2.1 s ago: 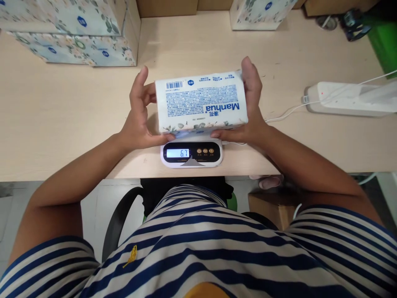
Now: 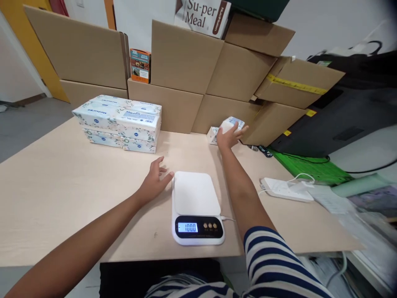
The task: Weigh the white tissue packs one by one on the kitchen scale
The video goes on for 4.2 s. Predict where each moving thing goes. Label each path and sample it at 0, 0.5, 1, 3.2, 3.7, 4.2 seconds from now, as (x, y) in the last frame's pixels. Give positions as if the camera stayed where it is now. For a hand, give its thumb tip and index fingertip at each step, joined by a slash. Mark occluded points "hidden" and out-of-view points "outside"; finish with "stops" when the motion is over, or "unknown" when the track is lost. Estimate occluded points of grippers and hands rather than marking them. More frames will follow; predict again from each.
left hand: (173, 172)/(164, 158) (172, 172)/(164, 157) (171, 171)/(163, 158) (170, 172)/(164, 159) (171, 171)/(164, 160) (143, 157)/(130, 143)
right hand: (222, 130)/(237, 123) (218, 127)/(222, 120) (215, 122)/(221, 117) unknown

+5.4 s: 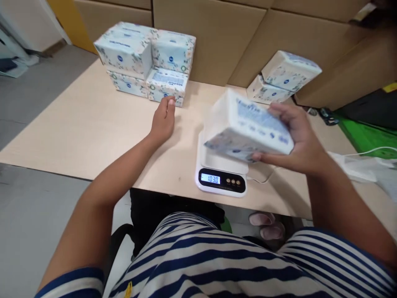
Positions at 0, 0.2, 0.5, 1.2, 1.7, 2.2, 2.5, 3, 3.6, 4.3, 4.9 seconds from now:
white floral tissue pack: (247, 128) (243, 145) (248, 141) (248, 141) (248, 141) (248, 141) (248, 141) (248, 141) (248, 141) (248, 141) (285, 106)
left hand: (174, 98)/(176, 98) (179, 106)/(193, 108) (187, 124)/(198, 103) (187, 132)/(191, 93) (179, 128)/(188, 94) (174, 118)/(187, 97) (188, 132)/(194, 99) (191, 132)/(197, 100) (194, 131)/(202, 101) (189, 125)/(188, 99) (186, 114)/(181, 98)
right hand: (254, 162)/(268, 106) (244, 168)/(248, 130) (285, 160)/(296, 105) (358, 143)/(324, 118) (346, 144)/(316, 117) (340, 140)/(311, 116) (358, 143)/(312, 119) (347, 140)/(318, 122) (335, 143)/(303, 114) (271, 154)/(246, 118) (280, 119)/(292, 85)

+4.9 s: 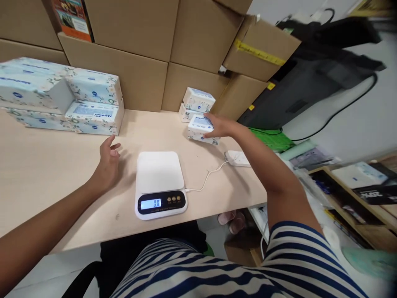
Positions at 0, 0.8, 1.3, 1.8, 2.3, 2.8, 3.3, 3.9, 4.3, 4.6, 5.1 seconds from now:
white floral tissue pack: (202, 129) (194, 122) (192, 125) (199, 128) stops
white floral tissue pack: (95, 118) (95, 118) (95, 118) (99, 127) (97, 133) (139, 121) (163, 163) (169, 163) stops
left hand: (113, 152)/(114, 135) (115, 152)/(116, 137) (118, 154)/(120, 141) (126, 157)/(134, 146) (127, 158)/(125, 144) (127, 157)/(118, 148) (126, 158)/(116, 155) (119, 159)/(128, 149) (115, 161)/(131, 146) (109, 157)/(126, 142) (111, 157)/(126, 142)
right hand: (202, 139)/(202, 115) (195, 131)/(192, 119) (185, 132)/(185, 115) (96, 135)/(103, 116) (96, 147)/(99, 122) (145, 144)/(144, 105) (168, 184)/(160, 149) (213, 164)/(197, 130) (237, 149)/(230, 127) (242, 149)/(233, 130) (237, 145)/(233, 132)

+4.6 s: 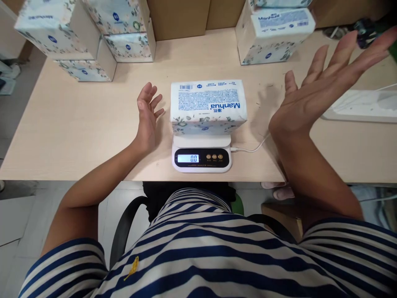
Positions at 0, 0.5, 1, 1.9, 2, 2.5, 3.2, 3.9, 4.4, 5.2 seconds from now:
white floral tissue pack: (207, 106) (207, 106) (207, 106) (207, 106) (207, 106) (207, 106) (200, 104) outside outside outside
left hand: (134, 102)/(153, 83) (136, 100)/(153, 82) (148, 110)/(157, 83) (153, 105)/(158, 84) (153, 105)/(158, 84) (147, 107)/(158, 85) (144, 110)/(160, 84) (136, 90)/(152, 84) (139, 91)/(151, 87) (140, 94)/(154, 91)
right hand: (388, 66)/(379, 16) (376, 56)/(372, 26) (296, 78)/(258, 81) (287, 79)/(258, 82) (288, 76)/(260, 80) (285, 74)/(263, 81) (212, 137)/(231, 67) outside (285, 15)/outside (268, 9)/outside

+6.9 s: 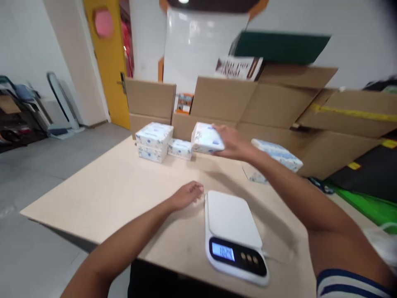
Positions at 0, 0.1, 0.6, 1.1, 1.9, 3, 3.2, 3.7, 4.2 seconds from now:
white floral tissue pack: (208, 138) (229, 162) (241, 206) (251, 204) stops
left hand: (206, 190)/(202, 192) (208, 189)/(205, 190) (208, 189)/(208, 188) (211, 195)/(214, 180) (211, 189)/(214, 179) (214, 192)/(215, 181) (214, 191)/(215, 181) (208, 194)/(215, 181) (207, 193)/(212, 180)
right hand: (210, 156)/(210, 127) (234, 181)/(229, 147) (251, 232)/(238, 191) unknown

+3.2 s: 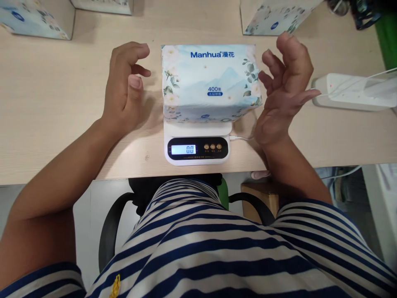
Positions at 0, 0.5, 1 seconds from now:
left hand: (135, 76)/(152, 52) (131, 86)/(151, 52) (132, 85)/(148, 54)
right hand: (312, 101)/(294, 29) (312, 101)/(282, 43) (230, 126)/(257, 8)

